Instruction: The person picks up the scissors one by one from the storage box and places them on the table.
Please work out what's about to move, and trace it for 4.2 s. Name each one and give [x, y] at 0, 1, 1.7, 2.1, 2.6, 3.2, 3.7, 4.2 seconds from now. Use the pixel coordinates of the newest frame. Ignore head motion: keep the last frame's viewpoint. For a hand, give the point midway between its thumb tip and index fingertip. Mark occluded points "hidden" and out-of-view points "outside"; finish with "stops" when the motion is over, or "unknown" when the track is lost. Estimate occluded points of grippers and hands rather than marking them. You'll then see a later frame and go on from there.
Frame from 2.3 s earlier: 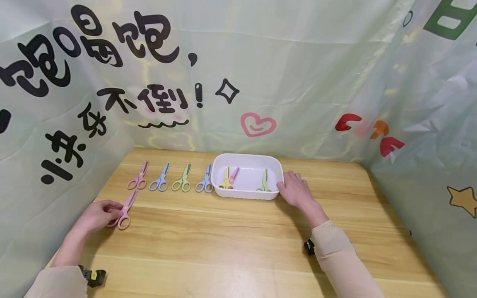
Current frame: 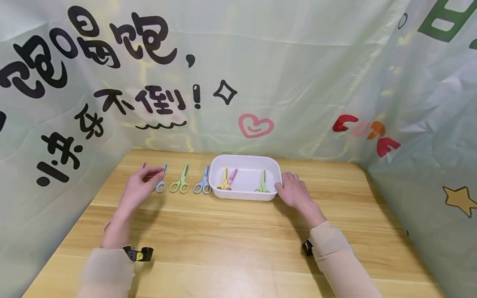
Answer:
left hand: [165, 171] [228, 171] [262, 177] [268, 184] stops

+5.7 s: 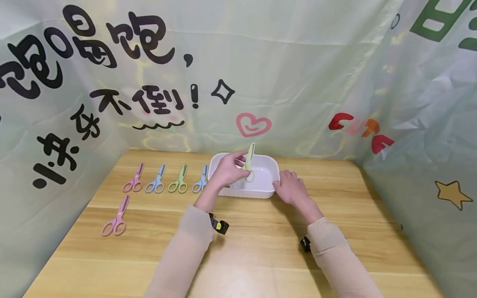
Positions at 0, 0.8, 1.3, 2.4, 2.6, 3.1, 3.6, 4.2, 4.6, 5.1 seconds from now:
green scissors: [248, 162] [217, 169] [190, 177] [152, 209] [149, 214] [147, 217] stops
left hand: [253, 163] [222, 170] [194, 178] [156, 209] [152, 214] [150, 217] [149, 217] [150, 217] [149, 211] [160, 184]

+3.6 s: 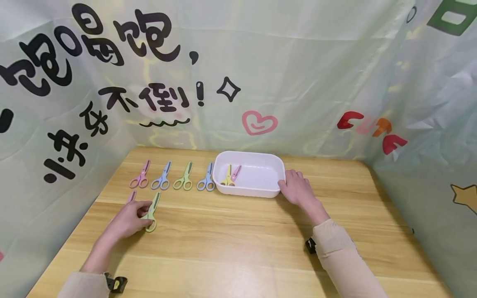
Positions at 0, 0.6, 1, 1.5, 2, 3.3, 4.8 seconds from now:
left hand: [154, 214] [155, 214] [155, 207] [165, 182] [187, 163] [235, 162] [244, 171]

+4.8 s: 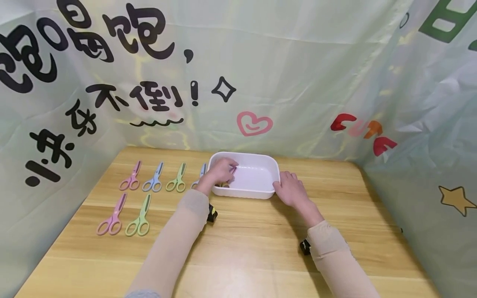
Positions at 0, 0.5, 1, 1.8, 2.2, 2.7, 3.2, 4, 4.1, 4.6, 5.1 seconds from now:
pink scissors: [232, 172] [235, 178] [237, 180] [238, 179] [240, 178] [241, 175] [242, 172] [241, 168] [241, 168] [233, 165] [221, 166]
left hand: [239, 172] [242, 177] [243, 180] [244, 180] [246, 180] [248, 177] [251, 171] [252, 161] [251, 160] [242, 156] [228, 156]

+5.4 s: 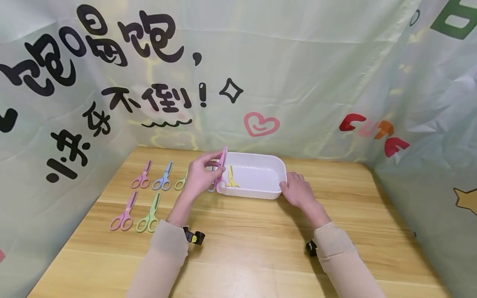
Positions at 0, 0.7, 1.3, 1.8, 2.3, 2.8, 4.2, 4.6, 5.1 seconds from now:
pink scissors: [221, 170] [202, 184] [183, 203] [180, 209] [178, 212] [176, 214] stops
left hand: [227, 161] [206, 175] [186, 192] [184, 200] [184, 204] [184, 204] [183, 194] [189, 179] [208, 165]

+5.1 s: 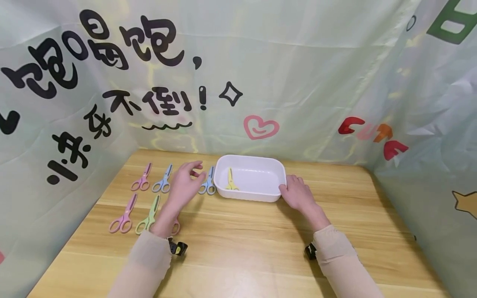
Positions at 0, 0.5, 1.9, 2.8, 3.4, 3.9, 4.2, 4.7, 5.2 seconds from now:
yellow scissors: [230, 181] [230, 181] [230, 181] [242, 181] [242, 181] [242, 180] [242, 176] [242, 172] [243, 169]
left hand: [207, 167] [229, 163] [248, 170] [247, 182] [247, 184] [247, 182] [247, 178] [248, 172] [250, 168]

